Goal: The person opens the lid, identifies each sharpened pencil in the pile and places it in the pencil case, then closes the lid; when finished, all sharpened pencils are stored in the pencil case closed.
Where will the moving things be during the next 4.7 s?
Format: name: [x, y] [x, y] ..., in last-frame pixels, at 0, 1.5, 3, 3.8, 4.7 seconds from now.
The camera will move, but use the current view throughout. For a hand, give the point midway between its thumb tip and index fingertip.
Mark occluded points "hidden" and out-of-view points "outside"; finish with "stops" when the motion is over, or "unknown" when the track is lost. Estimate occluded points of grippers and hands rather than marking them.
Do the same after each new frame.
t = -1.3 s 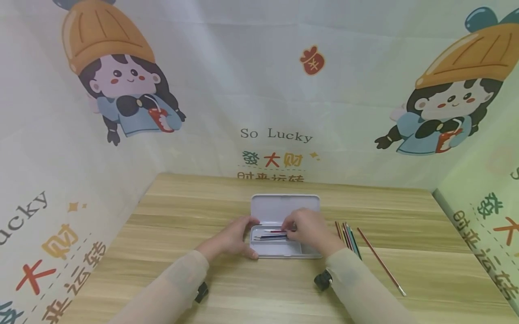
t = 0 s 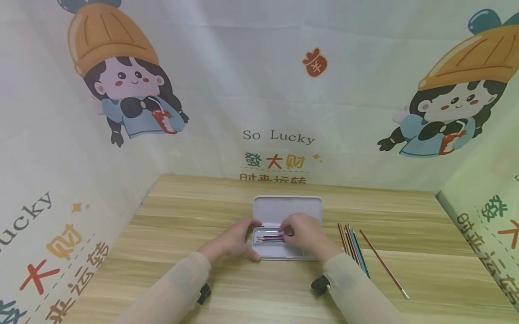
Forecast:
dark striped pencil: hidden [366, 263] [372, 264] [374, 263] [356, 247]
right hand: [275, 229] [329, 234] [346, 238] [347, 238] [331, 237]

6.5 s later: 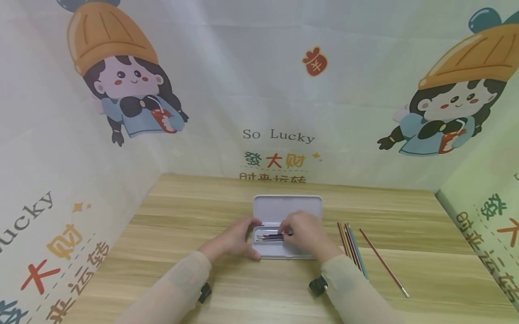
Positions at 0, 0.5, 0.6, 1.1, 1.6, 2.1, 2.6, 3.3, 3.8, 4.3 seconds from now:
right hand: [274, 230] [270, 230] [270, 230] [280, 229] [301, 230] [320, 232] [336, 234] [341, 236] stops

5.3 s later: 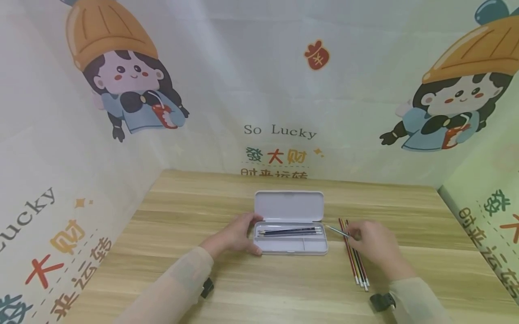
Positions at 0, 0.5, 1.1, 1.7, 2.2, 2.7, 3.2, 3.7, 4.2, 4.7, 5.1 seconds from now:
teal pencil: [355, 238] [337, 232] [314, 229] [291, 233] stops
right hand: [334, 231] [319, 227] [297, 225] [278, 227] [275, 227] [289, 228] [308, 230] [317, 232] [330, 229] [335, 234] [336, 235]

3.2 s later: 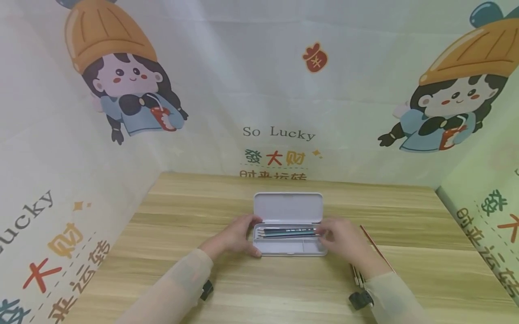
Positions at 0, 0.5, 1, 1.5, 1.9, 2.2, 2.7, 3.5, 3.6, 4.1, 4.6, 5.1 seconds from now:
black and yellow striped pencil: [358, 257] [358, 257] [358, 257] [358, 257] [357, 256] [358, 256] [359, 257] [363, 255] [362, 254] [354, 242] [336, 236] [312, 233]
right hand: [308, 231] [316, 234] [329, 230] [335, 235] [336, 237] [337, 236] [338, 236] [340, 232] [339, 230] [328, 229] [315, 228] [297, 230]

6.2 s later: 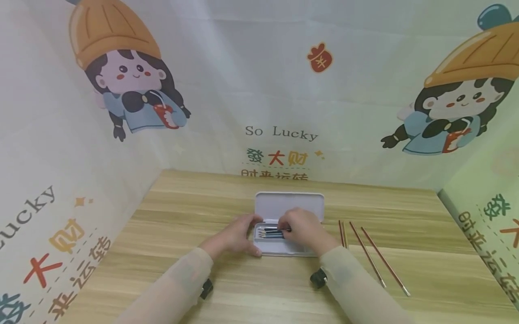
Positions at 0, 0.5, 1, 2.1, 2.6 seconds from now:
white pencil case lid: [289, 204] [289, 204] [289, 208] [290, 215] [289, 231]
right hand: [274, 227] [274, 226] [295, 196] [313, 208] [310, 234]

